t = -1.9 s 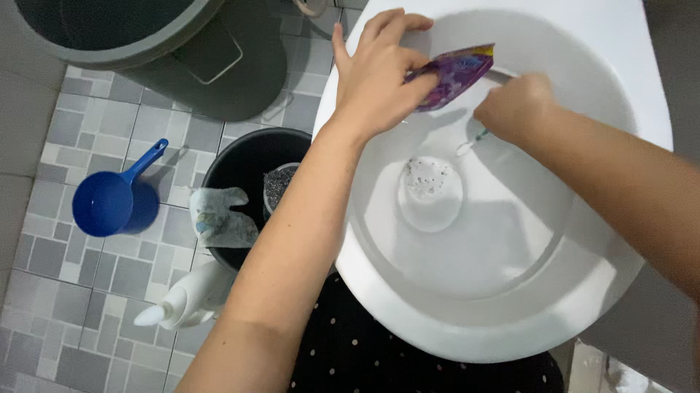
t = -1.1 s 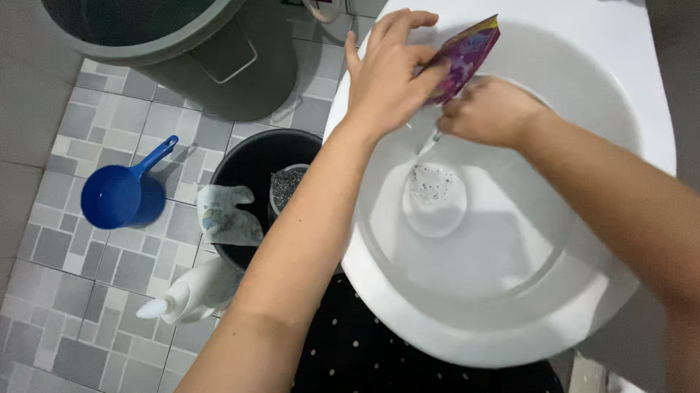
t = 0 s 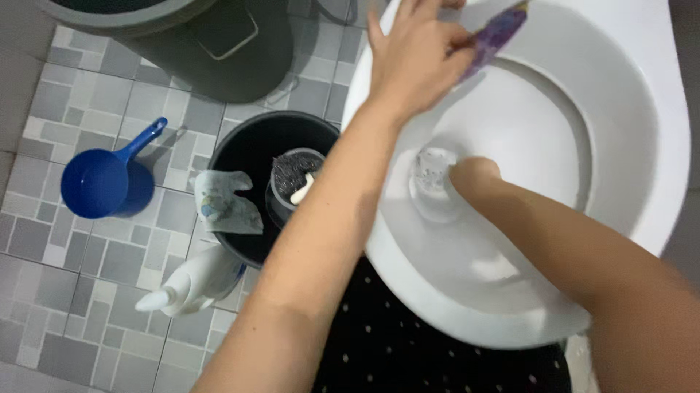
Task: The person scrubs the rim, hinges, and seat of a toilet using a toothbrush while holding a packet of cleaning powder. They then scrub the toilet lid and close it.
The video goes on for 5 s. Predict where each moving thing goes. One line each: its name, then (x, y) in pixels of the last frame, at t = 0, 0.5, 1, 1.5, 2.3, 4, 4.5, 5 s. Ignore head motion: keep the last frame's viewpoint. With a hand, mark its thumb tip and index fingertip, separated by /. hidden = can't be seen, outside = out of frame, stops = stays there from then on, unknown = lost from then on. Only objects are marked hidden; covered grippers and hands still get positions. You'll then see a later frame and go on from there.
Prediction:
purple cleaning powder packet: (492, 39) (500, 42) (497, 48) (501, 54) (499, 68) hidden hidden (493, 82)
white and teal toothbrush: hidden (465, 170) (468, 207) (467, 190) (423, 247) (575, 334) (625, 325) (668, 284)
left hand: (473, 53)/(470, 54) (476, 56)/(471, 67) (474, 58)/(472, 58) (484, 62)/(479, 66) (483, 70)/(476, 79) unknown
right hand: (474, 189)/(473, 184) (486, 187)/(484, 186) (488, 217)/(478, 204) (487, 221)/(474, 199) (454, 264)/(448, 254) outside/(599, 371) outside/(647, 364) outside/(690, 323)

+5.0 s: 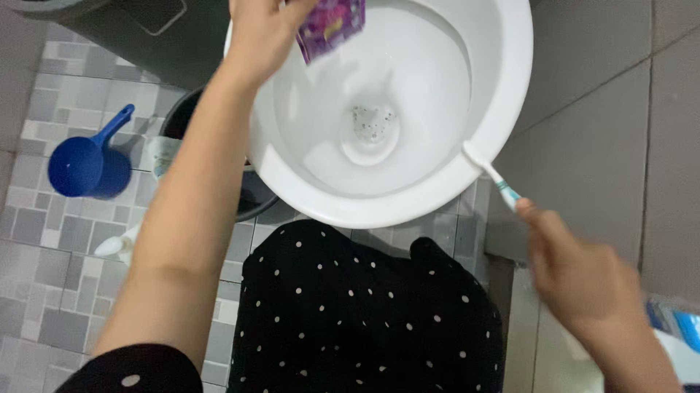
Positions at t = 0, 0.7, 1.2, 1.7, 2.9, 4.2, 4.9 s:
purple cleaning powder packet: (330, 22) (340, 58) (334, 57) (328, 50) (340, 44) (356, 68) (344, 59)
white and teal toothbrush: (506, 192) (502, 183) (522, 73) (543, 76) outside (454, 22) (433, 206)
left hand: outside (330, 65)/(337, 64) (322, 64)/(329, 64) (318, 53)/(325, 53) (321, 68)/(324, 63) (331, 91)/(341, 85) (329, 63)/(333, 62)
right hand: (533, 245)/(529, 226) (532, 228)/(521, 209) (531, 116)/(532, 87) (547, 114)/(548, 98) outside (484, 16)/(471, 14) (475, 247)/(468, 221)

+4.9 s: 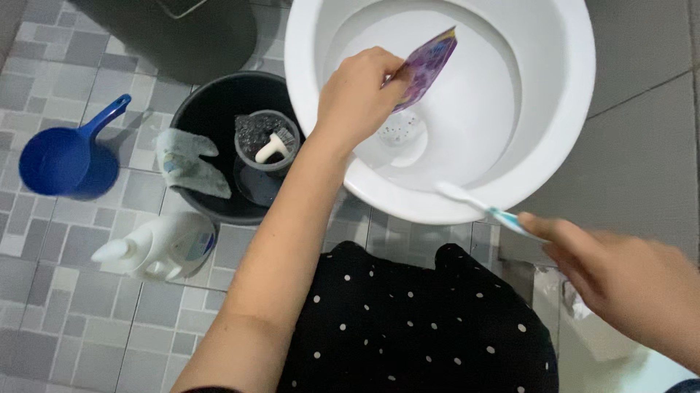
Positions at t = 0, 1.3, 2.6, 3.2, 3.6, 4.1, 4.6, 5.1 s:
purple cleaning powder packet: (422, 69) (418, 81) outside outside outside outside outside outside
white and teal toothbrush: (500, 216) (479, 223) (350, 143) (345, 104) (329, 73) outside outside outside
left hand: (408, 73)/(407, 72) (411, 77)/(396, 84) outside outside outside outside outside outside
right hand: (554, 258)/(538, 232) (524, 234)/(499, 230) (407, 146)/(371, 141) (390, 118)/(365, 102) (372, 81)/(352, 73) outside outside outside

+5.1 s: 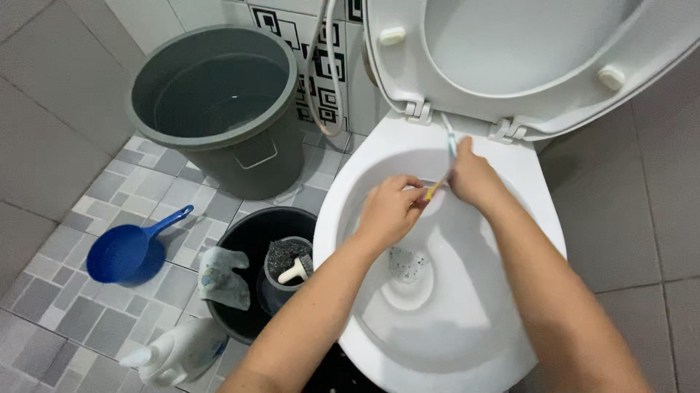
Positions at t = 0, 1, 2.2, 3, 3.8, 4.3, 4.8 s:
purple cleaning powder packet: (435, 189) (421, 193) (407, 170) (419, 185) stops
white and teal toothbrush: (452, 142) (478, 149) (478, 149) (514, 161) (514, 166) (512, 181) (547, 181)
left hand: (420, 203)/(424, 195) (410, 204)/(412, 197) (396, 181)/(396, 174) (408, 194)/(411, 189) stops
right hand: (456, 171)/(464, 150) (477, 182)/(483, 160) (482, 182)/(483, 166) (515, 176)/(520, 171) (517, 178)/(525, 171) (512, 194)/(521, 180) (542, 206)/(546, 190)

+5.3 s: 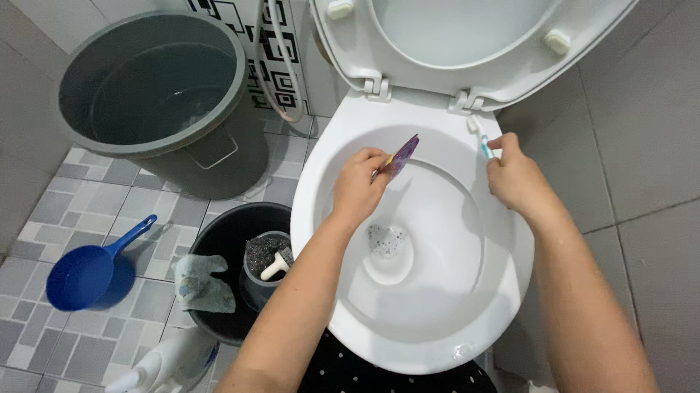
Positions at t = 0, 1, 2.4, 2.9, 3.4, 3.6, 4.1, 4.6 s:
white and teal toothbrush: (485, 146) (416, 117) hidden hidden (540, 107) (540, 106) (548, 104) (539, 134)
right hand: (495, 162)/(496, 145) (427, 147)/(428, 128) (477, 114)/(484, 121) (494, 111)/(490, 119) (507, 112)/(506, 111) (503, 111)/(503, 114) (510, 115)/(506, 117) (521, 135)/(532, 142)

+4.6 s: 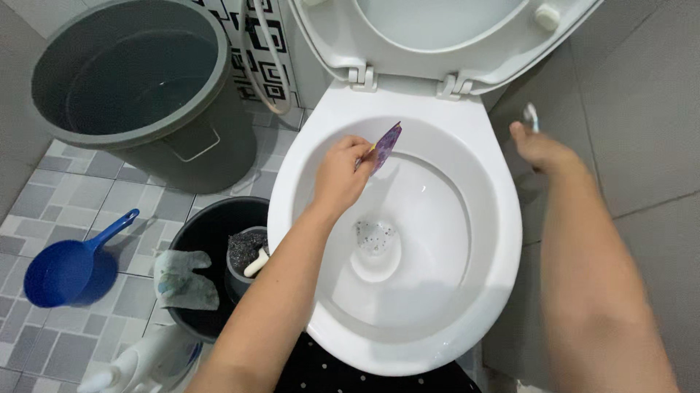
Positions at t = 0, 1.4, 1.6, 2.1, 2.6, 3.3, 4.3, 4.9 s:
purple cleaning powder packet: (383, 147) (383, 147) (385, 153) (386, 153) (382, 146) (361, 133) (325, 120) (328, 116)
white and teal toothbrush: (534, 124) (549, 71) (562, 54) (552, 44) (500, 74) (428, 73) (345, 57) (386, 93)
left hand: (373, 157)/(374, 153) (374, 161)/(377, 152) (374, 163)/(377, 154) (374, 161)/(377, 155) (371, 156)/(373, 148) (353, 142)/(352, 134) (315, 126)/(316, 121) (316, 119)/(314, 118)
right hand: (515, 126)/(527, 133) (542, 110)/(552, 88) (552, 104)/(561, 81) (552, 87)/(558, 70) (516, 111)/(514, 88) (463, 107)/(439, 79) (364, 79)/(356, 57) (398, 114)/(395, 91)

